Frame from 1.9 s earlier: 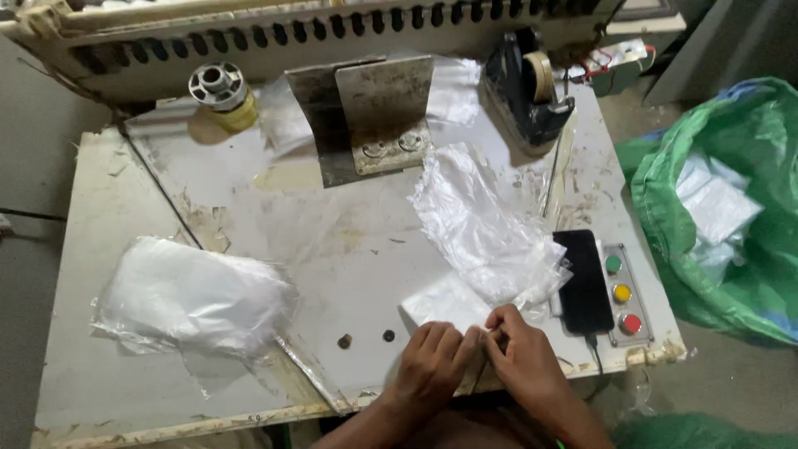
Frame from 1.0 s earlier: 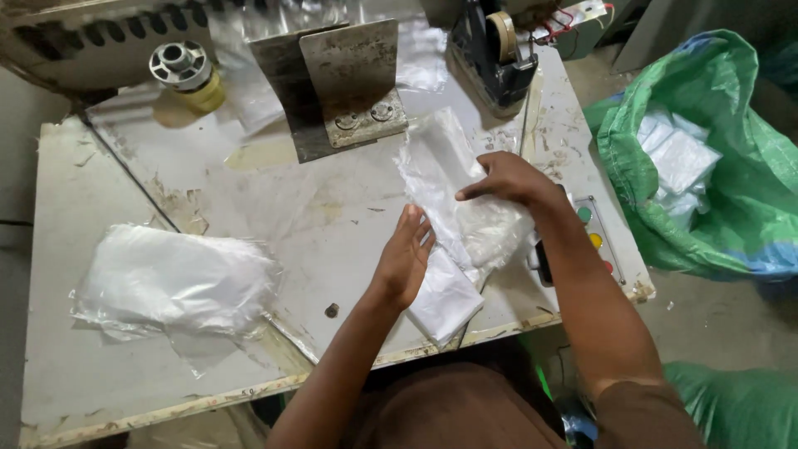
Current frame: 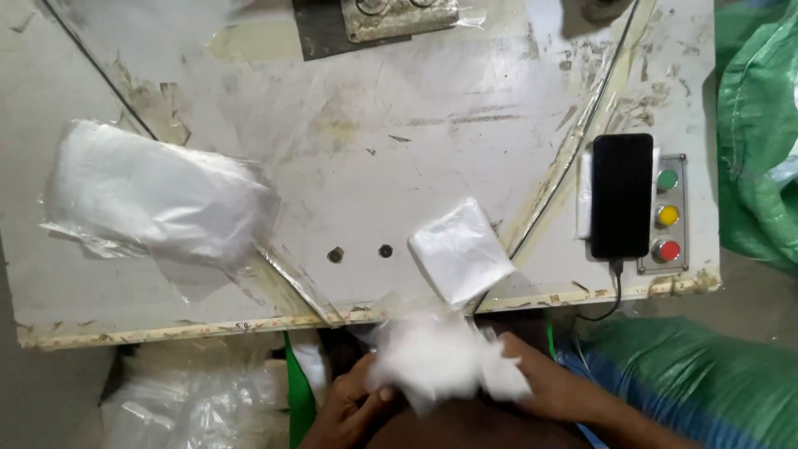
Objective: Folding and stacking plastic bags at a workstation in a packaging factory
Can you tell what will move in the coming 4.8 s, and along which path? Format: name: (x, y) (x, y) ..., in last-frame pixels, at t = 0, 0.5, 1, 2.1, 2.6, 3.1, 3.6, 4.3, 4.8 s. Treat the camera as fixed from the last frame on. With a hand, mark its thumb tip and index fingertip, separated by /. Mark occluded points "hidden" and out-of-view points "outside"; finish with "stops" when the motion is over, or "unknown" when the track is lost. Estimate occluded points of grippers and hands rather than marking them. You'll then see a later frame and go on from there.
bundle of clear plastic bags: (439, 355) (419, 381) (429, 289) (276, 334) (240, 418) (306, 274) (353, 278) (380, 245) (403, 256)
left hand: (388, 390)/(402, 384) (369, 415)/(377, 357) (394, 295)/(342, 235) (264, 252)/(282, 244) (326, 307)/(317, 247) (404, 287)/(416, 274) (409, 265)/(381, 211) (403, 251)/(382, 201) (417, 255)/(386, 211)
right hand: (492, 389)/(477, 365) (445, 385)/(408, 366) (461, 277)/(456, 267) (374, 281)/(371, 244) (400, 301)/(383, 291) (440, 232)/(429, 224) (404, 225)/(426, 247) (390, 282)/(392, 211) (432, 243)/(425, 208)

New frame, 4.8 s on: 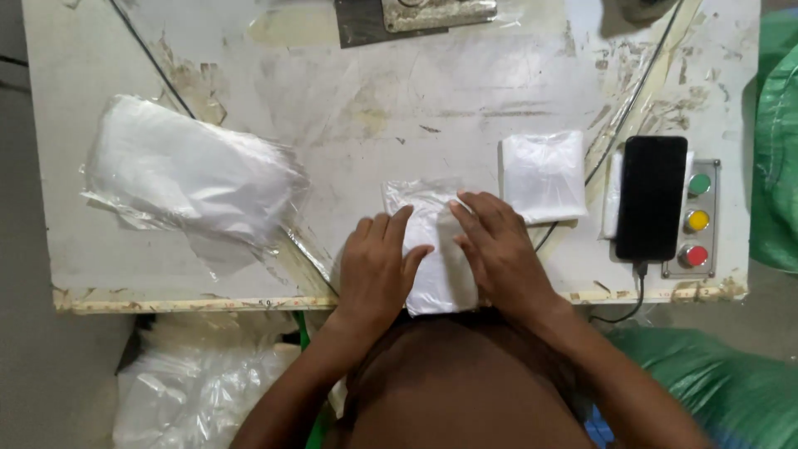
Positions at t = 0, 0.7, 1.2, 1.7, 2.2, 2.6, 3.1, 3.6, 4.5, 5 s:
folded white plastic bag packet: (544, 176) (544, 176) (544, 176) (544, 176) (544, 176) (544, 176) (544, 176) (550, 215) (666, 219) hidden
bundle of clear plastic bags: (433, 247) (458, 320) (454, 309) (441, 234) (463, 234) (485, 229) (549, 244) (550, 230) (685, 231) hidden
left hand: (436, 250)/(408, 205) (451, 291)/(447, 268) (448, 272)/(434, 287) (432, 272)/(455, 258) (445, 265)/(467, 251) (513, 287)/(513, 274) (531, 227)/(545, 222) (533, 242)/(561, 169) (602, 271)/(619, 164) outside
right hand: (453, 239)/(447, 203) (451, 290)/(464, 292) (464, 278)/(460, 263) outside (683, 13)/(669, 31) (512, 270)/(521, 261) (548, 262)/(570, 233) (552, 228)/(575, 206) (712, 258)/(727, 237) outside

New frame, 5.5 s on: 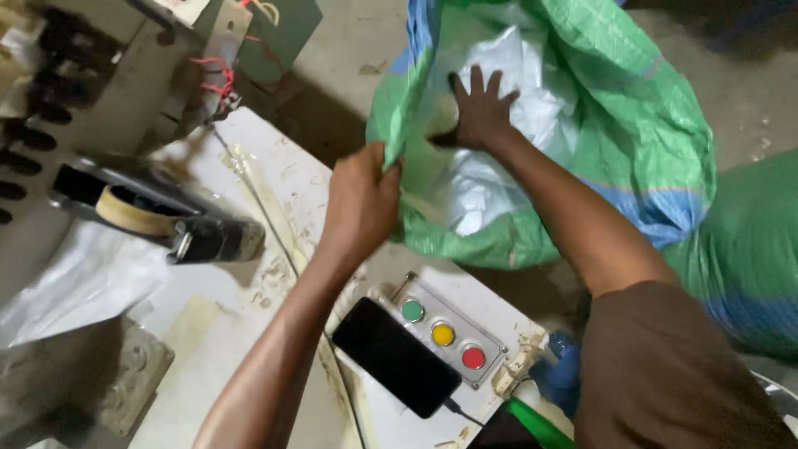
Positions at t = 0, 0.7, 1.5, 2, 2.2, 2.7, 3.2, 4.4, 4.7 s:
bundle of clear plastic bags: (81, 281) (81, 281) (82, 286) (127, 227) (159, 245) outside outside outside outside
green woven sack: (542, 131) (516, 165) stops
left hand: (396, 165)/(384, 180) outside/(291, 429) outside outside outside outside/(254, 413) outside outside outside
right hand: (428, 146)/(455, 73) (477, 116)/(499, 80) (144, 256)/(134, 243) (142, 217)/(148, 209) (189, 232)/(196, 208) (332, 369)/(317, 358) outside outside outside

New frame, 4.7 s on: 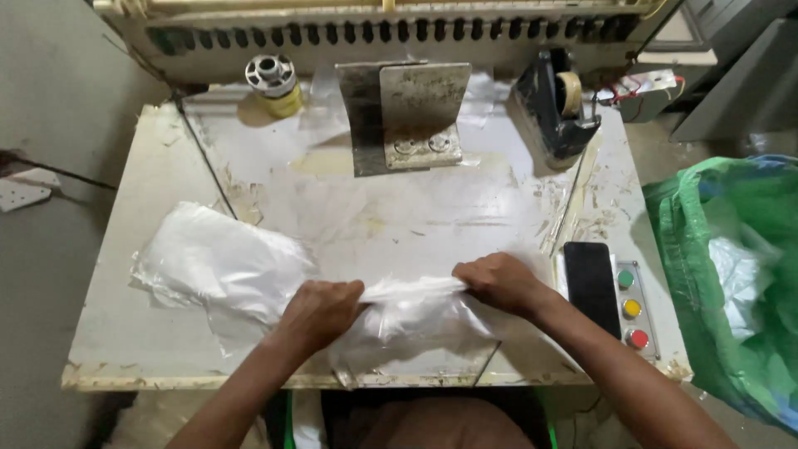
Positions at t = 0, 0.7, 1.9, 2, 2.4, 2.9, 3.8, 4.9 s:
bundle of clear plastic bags: (411, 306) (417, 305) (371, 299) (380, 306) (403, 267) (443, 342) (422, 377) (455, 286)
left hand: (362, 300)/(354, 298) (370, 312)/(363, 310) (337, 302)/(353, 293) (344, 301)/(361, 287) (397, 258)/(399, 265) (404, 364)/(416, 340) (419, 407)/(419, 375) (276, 292)/(277, 297)
right hand: (459, 284)/(461, 280) (458, 291)/(454, 290) (496, 210)/(540, 176) (495, 216)/(552, 164) (427, 283)/(415, 261) (479, 388)/(457, 332) (450, 384)/(418, 388) (464, 299)/(465, 284)

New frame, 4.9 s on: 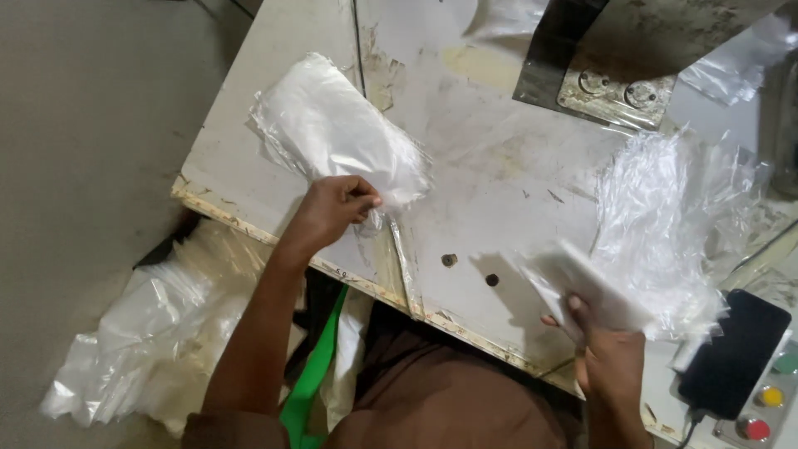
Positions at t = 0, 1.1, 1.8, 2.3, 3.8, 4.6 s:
bundle of clear plastic bags: (589, 293) (504, 253) (512, 285) (506, 290) (501, 359) (528, 264)
left hand: (379, 200)/(377, 205) (530, 279)/(537, 271) (513, 305)/(516, 247) (509, 300)/(515, 251) (510, 333)/(515, 315) (518, 307)/(556, 289)
right hand: (571, 300)/(578, 284) (520, 285)/(515, 278) (561, 278)/(544, 276) (483, 330)/(506, 268) (516, 333)/(523, 332) outside

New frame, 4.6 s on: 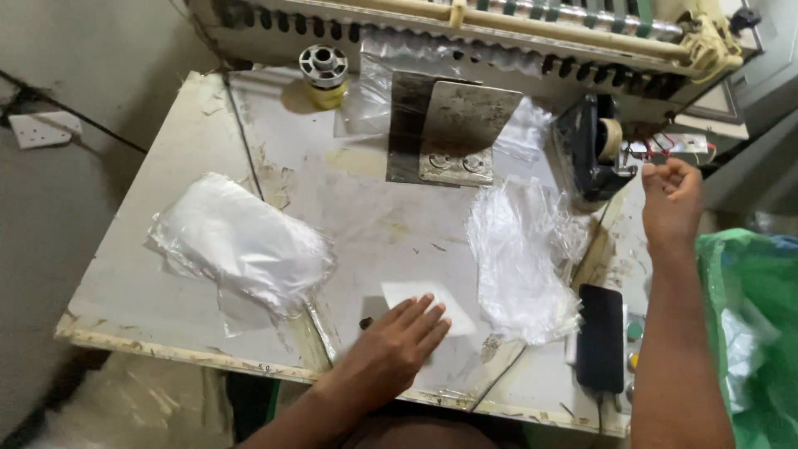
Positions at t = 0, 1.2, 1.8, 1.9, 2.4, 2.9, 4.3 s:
bundle of clear plastic bags: (426, 308) (466, 316) (466, 331) stops
bundle of clear plastic bags: (524, 259) (524, 259) (524, 259) (524, 259) (545, 260) (463, 398) (401, 418)
left hand: (426, 347)/(450, 321) (476, 349)/(484, 340) (469, 293)/(453, 255) (466, 263)/(457, 242) (485, 237)/(486, 246) (431, 380)/(431, 379) (385, 412)/(377, 402)
right hand: (650, 165)/(669, 162) (500, 322)/(507, 315) (528, 266)/(569, 226) (522, 260)/(553, 222) (522, 247)/(546, 258) (483, 419)/(461, 394) (457, 392)/(423, 414)

